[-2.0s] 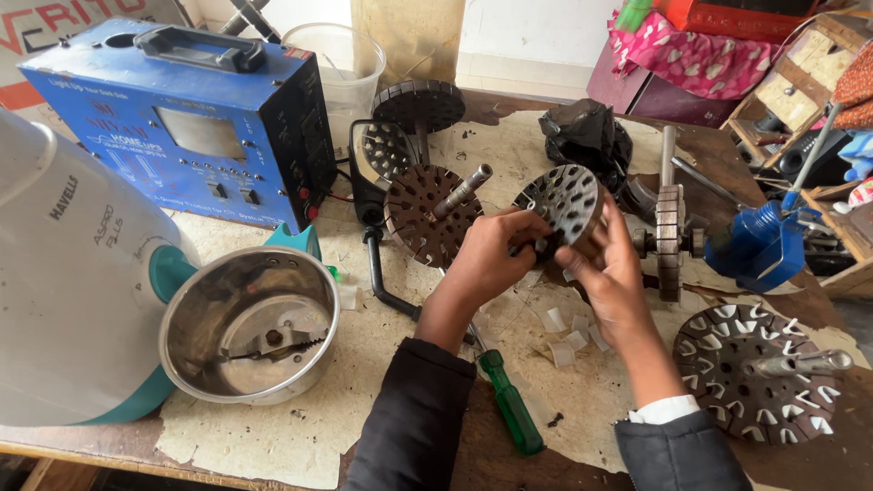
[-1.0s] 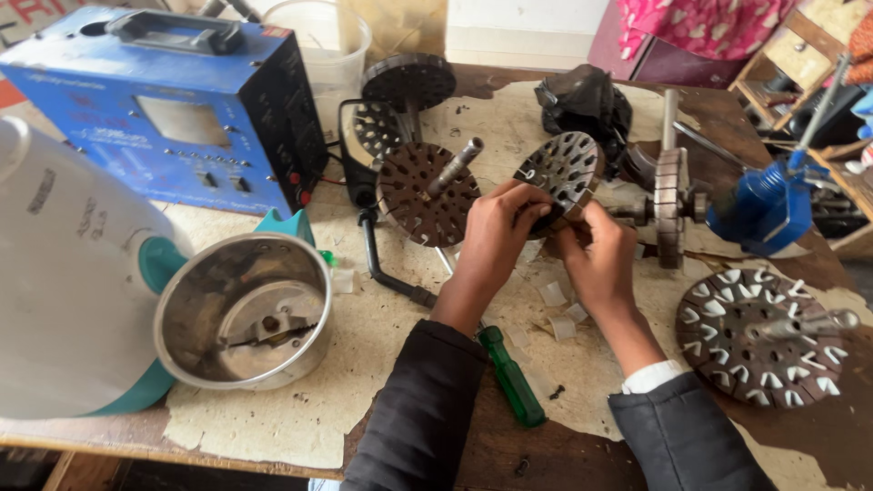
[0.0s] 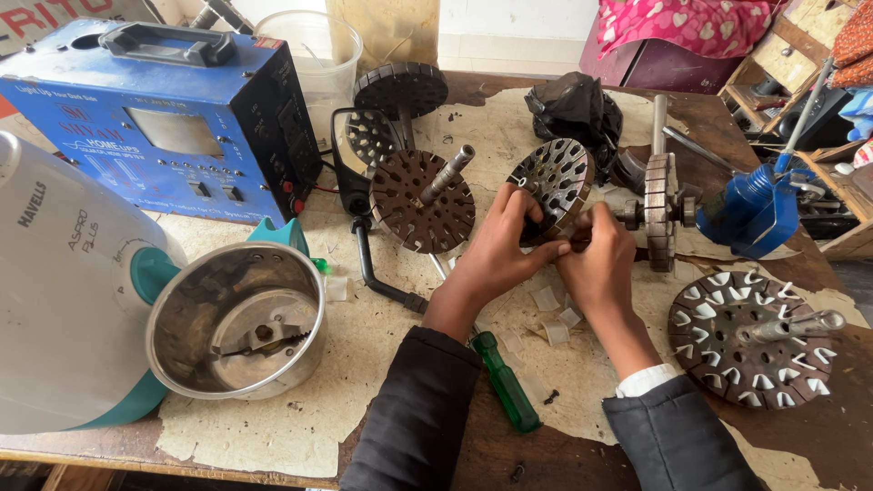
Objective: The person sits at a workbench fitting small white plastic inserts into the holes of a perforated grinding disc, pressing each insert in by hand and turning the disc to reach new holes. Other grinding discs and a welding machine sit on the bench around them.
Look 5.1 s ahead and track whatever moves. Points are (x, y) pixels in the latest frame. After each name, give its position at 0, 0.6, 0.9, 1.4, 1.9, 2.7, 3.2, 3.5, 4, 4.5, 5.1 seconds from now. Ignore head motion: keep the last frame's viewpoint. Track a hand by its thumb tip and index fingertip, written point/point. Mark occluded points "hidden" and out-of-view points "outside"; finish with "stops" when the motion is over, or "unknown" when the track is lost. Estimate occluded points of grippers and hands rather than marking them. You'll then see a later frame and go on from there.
bare dark perforated disc with shaft: (551, 184) (539, 183) (541, 182) (505, 201) (511, 190) (495, 181) stops
shafted disc with white inserts: (750, 338) (750, 338) (750, 338) (750, 338) (750, 338) (750, 338) (736, 322) (645, 329) (566, 244) (557, 230) (548, 209)
left hand: (566, 250)/(532, 221) (521, 203)/(512, 189) (517, 200)/(505, 190) (466, 190)/(469, 224) (516, 192)/(494, 156) (616, 333)/(634, 302) (613, 269)/(613, 256) (574, 198)/(569, 211) (556, 196)/(542, 174) (546, 196)/(529, 226) (570, 211)/(539, 190)
right hand: (571, 240)/(582, 231) (552, 226)/(577, 192) (544, 239)/(559, 240) (562, 207)/(573, 176) (570, 216)/(573, 196) unknown

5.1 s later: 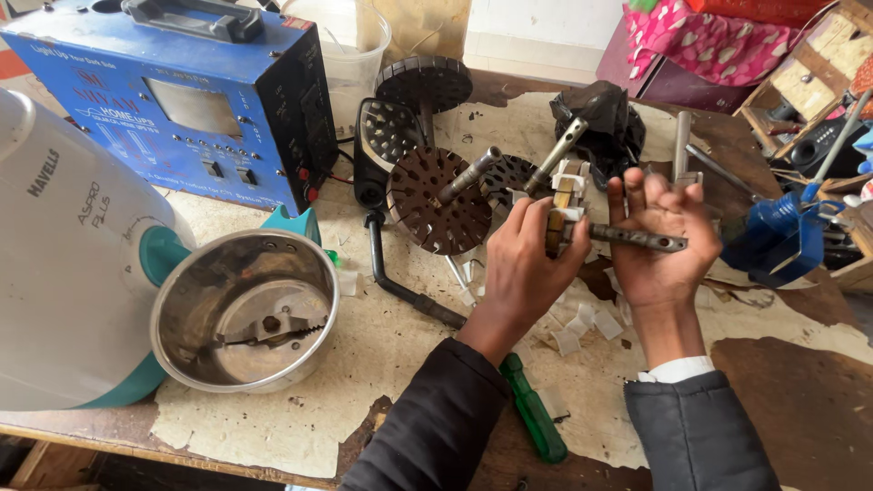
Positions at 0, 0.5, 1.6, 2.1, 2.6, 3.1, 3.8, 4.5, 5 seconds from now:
shafted disc with white inserts: (563, 218) (544, 206) (564, 203) (577, 210) stops
left hand: (586, 222)/(556, 198) (554, 199)/(530, 186) (546, 237)/(556, 188) (579, 212)/(582, 201) (576, 200)/(572, 201) (575, 197)/(567, 202) (582, 220)/(569, 211) (565, 208)/(569, 206) (579, 213)/(568, 207)
right hand: (702, 183)/(675, 205) (610, 208)/(590, 207) (563, 234)/(560, 228) (588, 232)/(584, 229) (590, 228)/(581, 226) (582, 228)/(584, 229) (575, 231)/(579, 226) (575, 233)/(581, 228) (581, 227)/(584, 228)

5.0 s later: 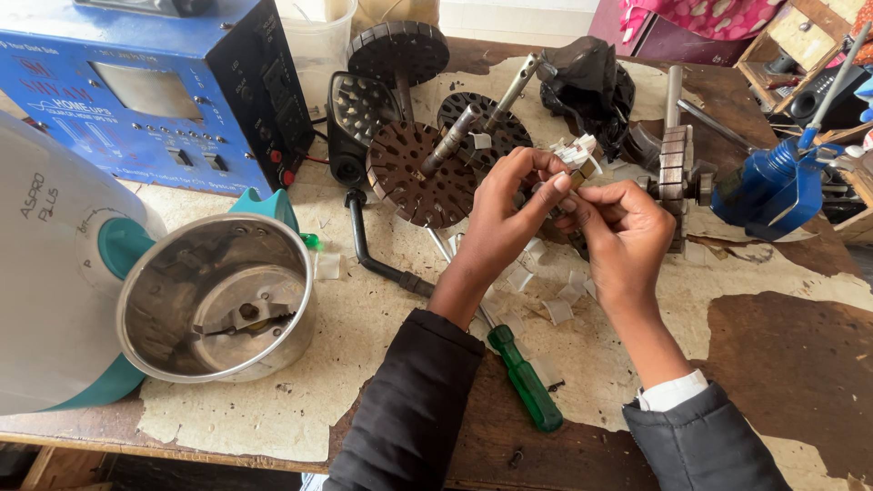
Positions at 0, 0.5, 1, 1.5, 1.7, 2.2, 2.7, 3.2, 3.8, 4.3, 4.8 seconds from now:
shafted disc with white inserts: (563, 177) (541, 184) (567, 171) (565, 183) (564, 182) (562, 184) (562, 185) (560, 188) (576, 191) stops
left hand: (568, 179)/(557, 174) (490, 133)/(500, 140) (552, 161)/(559, 162) (564, 172)/(570, 160) (568, 174)/(568, 163) (568, 172)/(560, 168) (567, 178)/(563, 175) (561, 177)/(563, 176) (601, 219)/(588, 172) (595, 224)/(592, 186) (589, 194)/(590, 175)
right hand: (572, 194)/(575, 195) (571, 202)/(577, 202) (581, 195)/(592, 174) (583, 200)/(575, 190) (586, 195)/(580, 193) (583, 198)/(584, 203) (586, 198)/(586, 211) (587, 206)/(588, 221) (612, 197)/(607, 193) (618, 198)/(620, 209) (610, 201)/(612, 208)

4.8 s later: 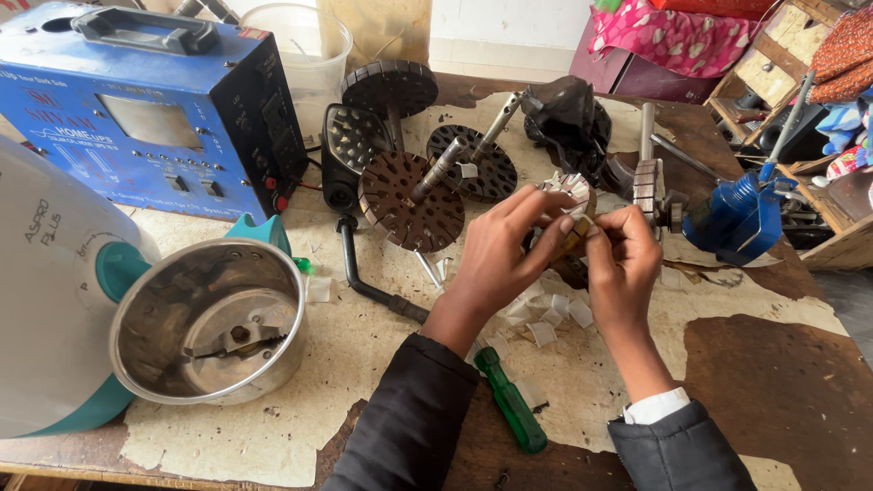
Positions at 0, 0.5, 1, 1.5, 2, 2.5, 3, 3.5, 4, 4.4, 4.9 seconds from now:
left hand: (571, 220)/(571, 202) (564, 216)/(558, 211) (566, 213)/(554, 209) (571, 214)/(563, 209) (572, 214)/(560, 211) (571, 211)/(559, 211) (578, 235)/(565, 217) (575, 234)/(570, 214) (573, 237)/(561, 216) (581, 257)/(565, 207) (590, 252)/(573, 213)
right hand: (591, 227)/(593, 233) (579, 234)/(582, 235) (577, 234)/(581, 238) (589, 233)/(595, 245) (589, 232)/(593, 244) (593, 233)/(594, 244) (583, 229)/(587, 246) (585, 230)/(585, 243) (582, 236)/(584, 248) (586, 235)/(589, 247) (590, 237)/(599, 252)

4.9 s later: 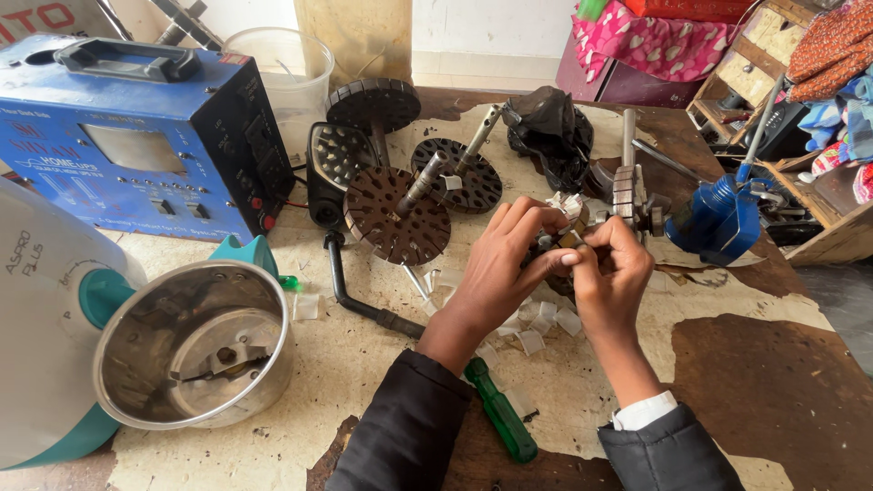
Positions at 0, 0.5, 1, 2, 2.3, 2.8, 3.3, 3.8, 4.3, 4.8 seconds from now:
left hand: (578, 258)/(559, 220) (579, 254)/(562, 223) (578, 255)/(560, 232) (579, 261)/(560, 219) (555, 265)/(561, 221) (555, 250)/(552, 220) (550, 230)/(548, 214) (547, 223)/(552, 199) (537, 229)/(553, 221) (552, 221)/(553, 216)
right hand: (579, 243)/(588, 257) (579, 242)/(588, 256) (576, 243)/(587, 259) (581, 244)/(580, 241) (580, 244)/(577, 245) (563, 264)/(567, 250) (594, 228)/(592, 233) (568, 245)/(560, 251) (568, 245)/(560, 246) (576, 239)/(572, 233)

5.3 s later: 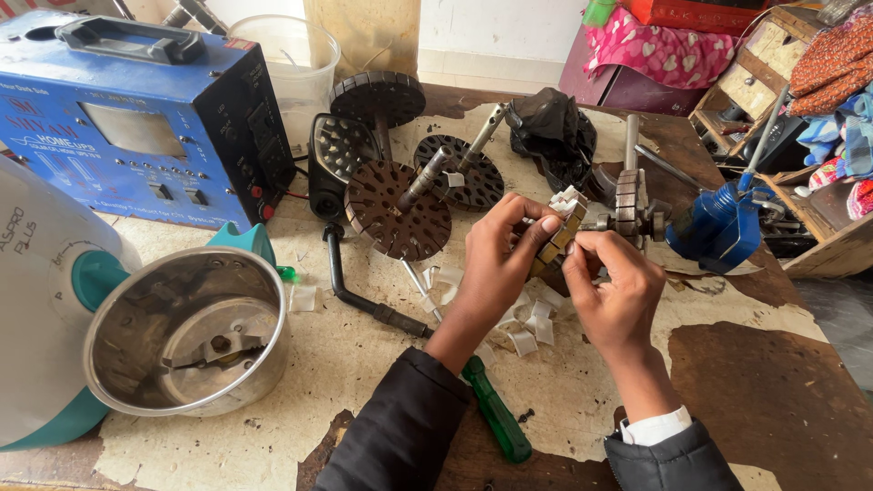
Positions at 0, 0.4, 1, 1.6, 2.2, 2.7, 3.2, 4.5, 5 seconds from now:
right hand: (573, 248)/(575, 244) (575, 248)/(577, 242) (566, 242)/(566, 239) (564, 242)/(567, 237) (570, 244)/(569, 239) (561, 242)/(564, 242) (565, 236)/(596, 209) (558, 242)/(578, 208) (555, 249)/(564, 209)

